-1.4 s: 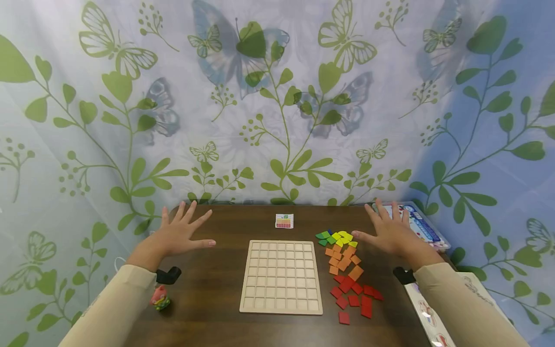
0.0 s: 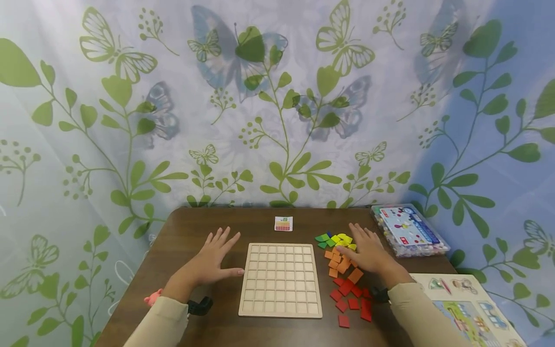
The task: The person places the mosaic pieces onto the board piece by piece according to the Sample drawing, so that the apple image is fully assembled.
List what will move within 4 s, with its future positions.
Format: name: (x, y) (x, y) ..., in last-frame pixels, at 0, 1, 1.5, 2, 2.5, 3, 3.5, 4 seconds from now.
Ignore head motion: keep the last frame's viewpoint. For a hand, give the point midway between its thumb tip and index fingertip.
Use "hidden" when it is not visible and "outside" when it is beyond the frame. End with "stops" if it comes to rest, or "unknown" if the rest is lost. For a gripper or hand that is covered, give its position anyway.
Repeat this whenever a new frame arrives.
dark green quarter-circle tile: (323, 245) (323, 245) (322, 245) (323, 244) (317, 241) (299, 245) (279, 249) (279, 250)
right hand: (348, 236) (325, 243) (326, 247) (324, 248) (317, 247) (299, 249) (283, 253) (283, 251)

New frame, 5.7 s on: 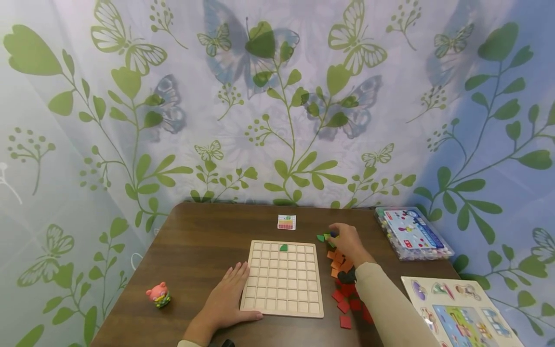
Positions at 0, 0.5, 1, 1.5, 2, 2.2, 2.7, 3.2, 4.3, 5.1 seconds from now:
light green square tile: (327, 236) (328, 237) (327, 235) (318, 234) (305, 239) (301, 241) (293, 246) stops
right hand: (332, 234) (329, 239) (328, 237) (318, 235) (304, 242) (300, 245) (293, 249) (291, 250) (315, 236) (332, 241)

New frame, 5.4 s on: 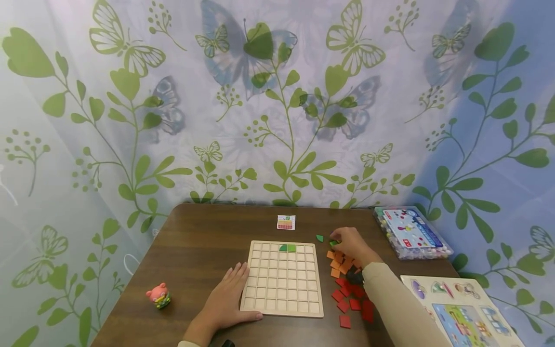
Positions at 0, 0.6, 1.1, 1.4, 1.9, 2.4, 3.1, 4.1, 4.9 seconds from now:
light green square tile: (333, 243) (332, 244) (329, 242) (323, 239) (310, 240) (298, 244) (282, 254) stops
right hand: (336, 244) (336, 245) (333, 244) (326, 243) (313, 243) (301, 247) (285, 258) (312, 239) (322, 242)

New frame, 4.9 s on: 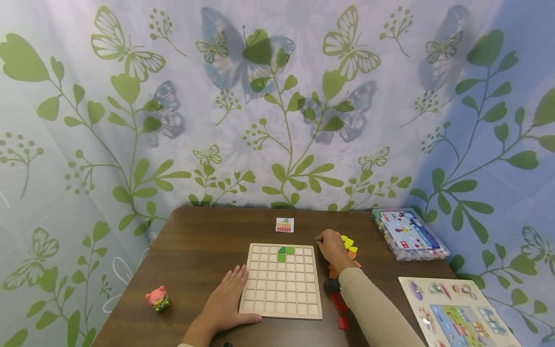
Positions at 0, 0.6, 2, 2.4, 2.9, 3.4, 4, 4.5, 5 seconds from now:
dark green quarter-circle tile: (318, 240) (316, 241) (290, 257) stops
right hand: (320, 244) (319, 244) (293, 260) (290, 261) (291, 260) (305, 248) (329, 238) stops

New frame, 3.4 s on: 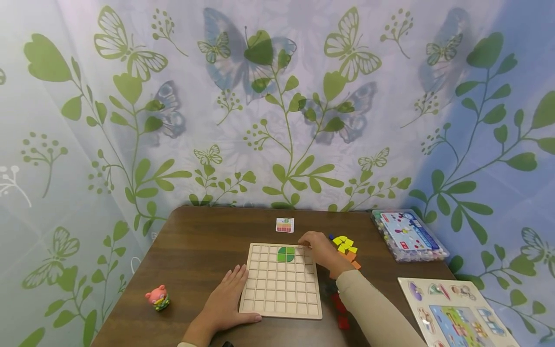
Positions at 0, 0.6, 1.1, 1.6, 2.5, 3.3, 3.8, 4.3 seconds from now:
small dark blue tile: (330, 237) (329, 236) (330, 237) (327, 238) (310, 238) (279, 252) (272, 256) (272, 257)
right hand: (305, 248) (328, 239) (333, 239) (331, 240) (313, 240) (281, 256) (273, 260) (273, 261)

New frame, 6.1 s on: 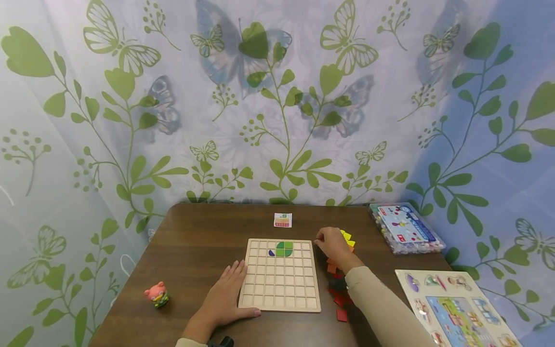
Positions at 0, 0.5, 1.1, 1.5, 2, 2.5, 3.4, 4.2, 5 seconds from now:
yellow mosaic tile: (343, 232) (343, 232) (343, 232) (343, 233) (340, 232) (338, 230) (280, 249) (254, 261) (251, 263)
right hand: (320, 243) (346, 238) (352, 238) (346, 235) (346, 236) (342, 233) (286, 252) (258, 261) (256, 262)

